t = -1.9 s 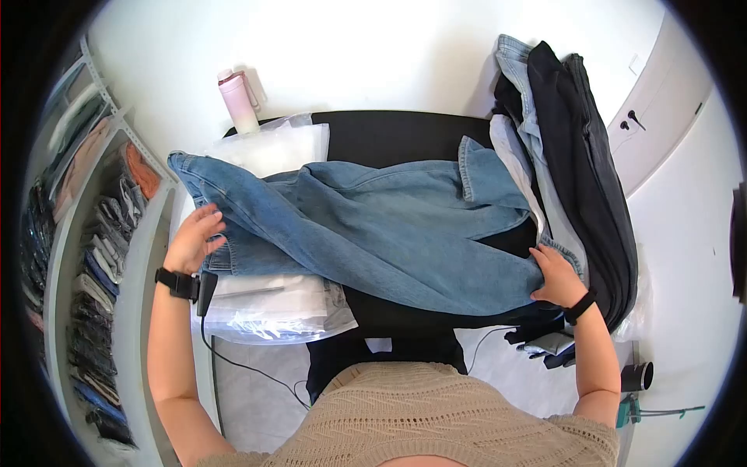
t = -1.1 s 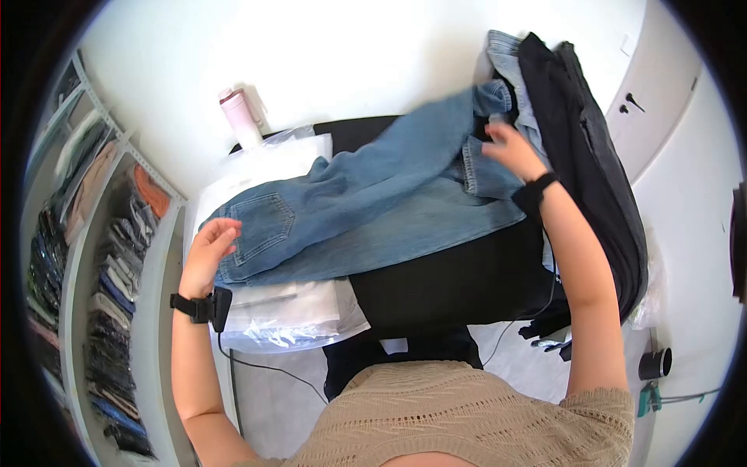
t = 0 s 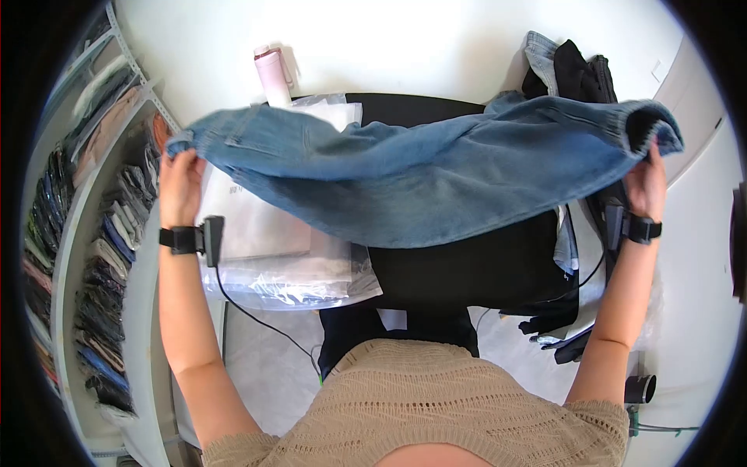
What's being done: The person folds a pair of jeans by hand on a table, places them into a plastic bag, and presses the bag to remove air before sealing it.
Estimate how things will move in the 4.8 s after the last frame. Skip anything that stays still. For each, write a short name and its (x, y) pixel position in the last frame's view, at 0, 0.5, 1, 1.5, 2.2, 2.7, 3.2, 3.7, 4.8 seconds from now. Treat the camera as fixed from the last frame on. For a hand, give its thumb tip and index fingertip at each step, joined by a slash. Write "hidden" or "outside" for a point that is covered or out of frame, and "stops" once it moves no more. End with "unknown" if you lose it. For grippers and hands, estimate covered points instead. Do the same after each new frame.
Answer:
blue jeans with a red pocket: (409, 175) (394, 237) (418, 237) (410, 232) (387, 229) (368, 194) (394, 214) (398, 217) (426, 188)
left hand: (191, 149)/(187, 139) (205, 254)/(196, 237) (203, 266)/(198, 232) (202, 267)/(198, 230) (184, 221)/(189, 208) (189, 135)/(187, 138) (212, 153)/(212, 144) (242, 134)/(248, 125) (310, 122)/(307, 123)
right hand: (653, 137)/(640, 123) (627, 267)/(626, 257) (629, 239)/(621, 244) (642, 242)/(646, 230) (493, 141)/(490, 153) (583, 74)/(566, 78) (560, 146)/(559, 142) (491, 186)/(496, 159) (671, 118)/(669, 107)

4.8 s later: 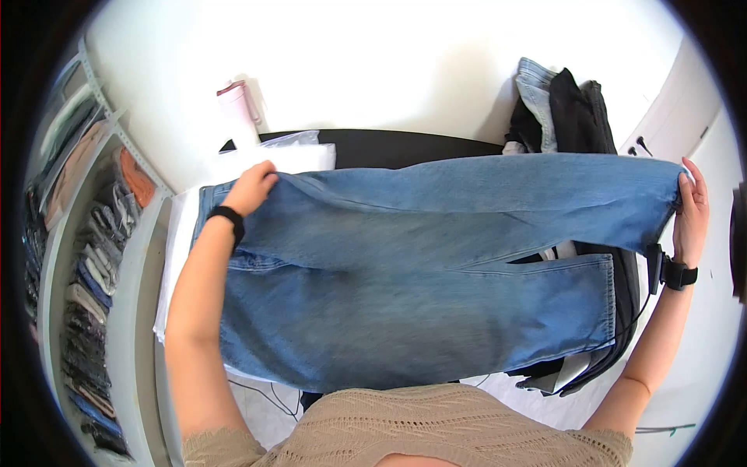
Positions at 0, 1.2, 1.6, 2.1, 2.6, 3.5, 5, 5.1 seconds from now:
blue jeans with a red pocket: (409, 259) (434, 287) (448, 223) (411, 259) (384, 268) (374, 283) (390, 280) (390, 280)
left hand: (276, 178)/(274, 177) (258, 176)/(255, 178) (207, 137)/(209, 139) (300, 175)/(298, 162) (168, 226)/(168, 200) (162, 309)/(157, 298) (44, 267)/(46, 239) (91, 199)/(96, 180)
right hand: (681, 177)/(679, 161) (611, 240)/(610, 222) (719, 199)/(716, 190) (597, 168)/(603, 163) (618, 225)/(621, 201) (559, 311)/(557, 294) (705, 280)/(691, 257) (666, 226)/(652, 202)

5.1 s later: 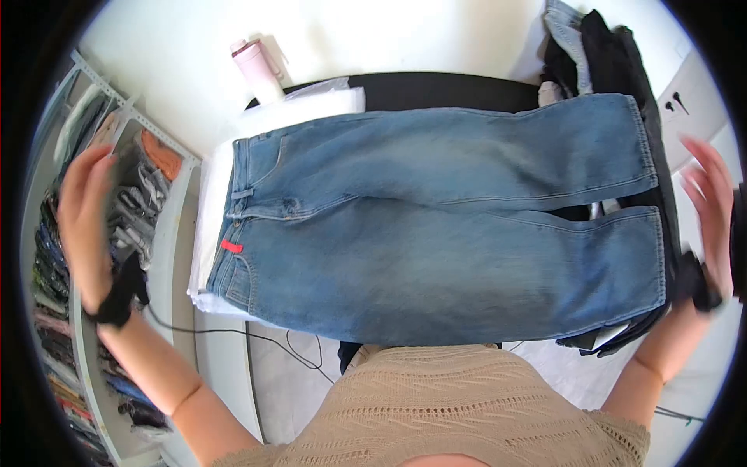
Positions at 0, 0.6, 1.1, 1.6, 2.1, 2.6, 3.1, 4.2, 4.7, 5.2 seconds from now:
blue jeans with a red pocket: (430, 216) (445, 215) (438, 211) (413, 266) (473, 280) (477, 272) (428, 269) (385, 228) (413, 235) (425, 231)
left hand: (104, 169)/(109, 151) (281, 149)/(277, 129) (244, 122)/(241, 116) (203, 293)/(197, 277) (215, 273)/(189, 269) (217, 274)/(191, 270) (197, 265)/(198, 263) (173, 250)/(167, 248) (277, 134)/(276, 124) (341, 152)/(343, 147)
right hand: (713, 173)/(698, 146) (576, 108)/(569, 92) (608, 107)/(604, 102) (659, 304)/(659, 293) (644, 288)/(668, 286) (656, 290)/(675, 279) (643, 261)/(654, 264) (623, 232)/(622, 234) (625, 261)/(633, 240) (553, 206)/(551, 186)

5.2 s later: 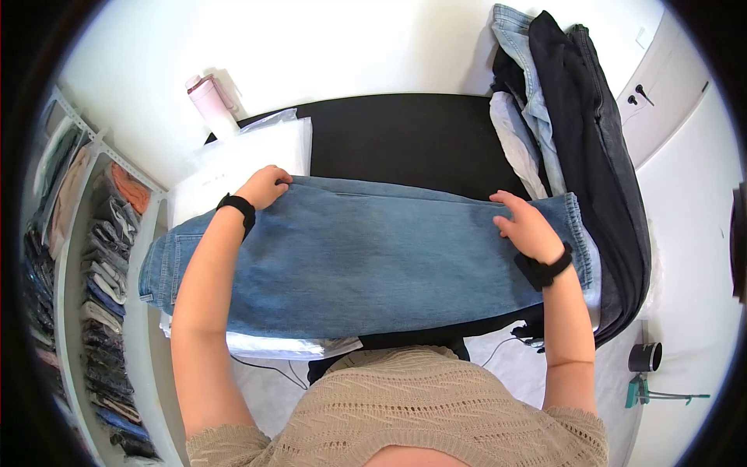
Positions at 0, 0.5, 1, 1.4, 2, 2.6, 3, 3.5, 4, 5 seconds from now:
blue jeans with a red pocket: (373, 257) (367, 250) (387, 258) (392, 256) (393, 253) (396, 248) (387, 253) (390, 256) (383, 258) (391, 261)
left hand: (286, 187)/(289, 181) (281, 171)/(279, 170) (290, 181)/(284, 176) (288, 181)/(284, 177) (289, 181)/(285, 176) (292, 177)/(287, 175) (292, 178)/(288, 175) (294, 179)/(289, 173) (286, 289)/(293, 252) (251, 327)/(262, 302)
right hand: (497, 223)/(494, 202) (498, 204)/(504, 201) (552, 246)/(561, 227) (558, 257)/(568, 248) (565, 249)/(579, 244) (608, 215)/(619, 216) (583, 256)/(590, 258) (580, 269)/(590, 259) (583, 271)/(592, 264) (520, 252)/(519, 227)

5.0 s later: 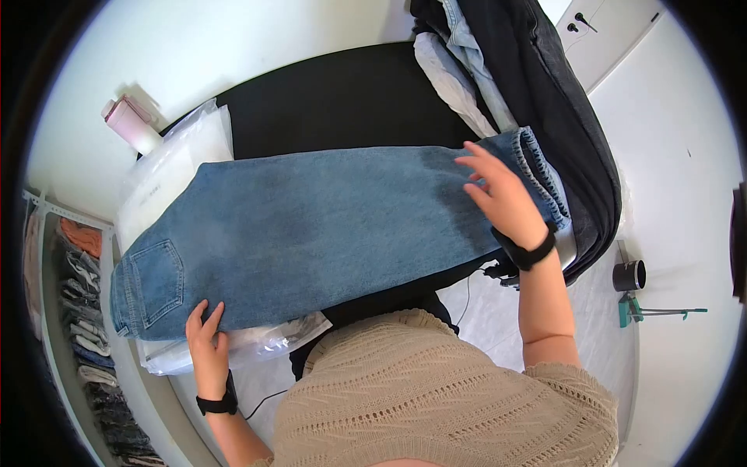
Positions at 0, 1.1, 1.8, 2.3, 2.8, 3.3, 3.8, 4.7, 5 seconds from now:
blue jeans with a red pocket: (333, 228) (329, 224) (279, 240) (260, 243) (218, 307) (290, 408) (282, 270) (281, 263) (284, 263)
left hand: (216, 337)/(218, 308) (217, 336)/(219, 307) (129, 360)/(128, 349) (127, 313)/(138, 318) (57, 348)/(58, 333) (78, 396)/(82, 384) (107, 265)/(111, 261) (147, 256)/(140, 250) (126, 242)/(121, 241)
right hand: (472, 187)/(466, 161) (544, 206)/(561, 191) (553, 229)/(559, 228) (562, 199)/(549, 199) (652, 150)/(629, 136) (628, 199)/(620, 187) (499, 172)/(501, 145) (346, 191)/(348, 186) (347, 179)/(353, 179)

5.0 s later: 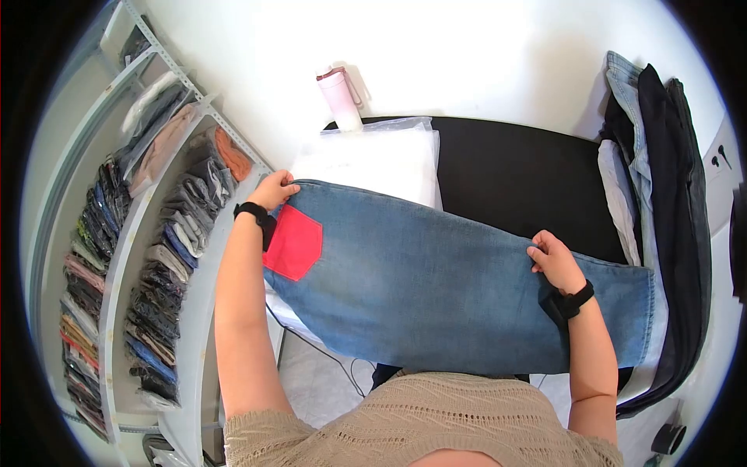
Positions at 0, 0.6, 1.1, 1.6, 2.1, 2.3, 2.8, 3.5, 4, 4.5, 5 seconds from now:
blue jeans with a red pocket: (438, 290) (459, 292) (487, 301) (495, 300) (522, 305) (535, 306) (548, 307) (547, 313) (531, 312) (547, 279) (490, 280)
left hand: (299, 191)/(294, 187) (311, 201)/(305, 194) (307, 199)/(302, 193) (306, 193)/(303, 186) (453, 217)/(461, 203) (458, 220)/(464, 209) (451, 238)/(456, 221) (446, 241)/(457, 221) (445, 233)/(450, 222) (445, 196)/(441, 189) (402, 205)/(408, 184)
right hand: (528, 250)/(533, 252) (535, 247)/(540, 240) (645, 287)/(653, 274) (640, 333)/(652, 331) (619, 343)/(631, 334) (635, 345)/(643, 345) (647, 351)/(655, 351) (640, 363)/(639, 366) (632, 354)/(642, 356) (690, 311)/(686, 304) (671, 293)/(670, 285)

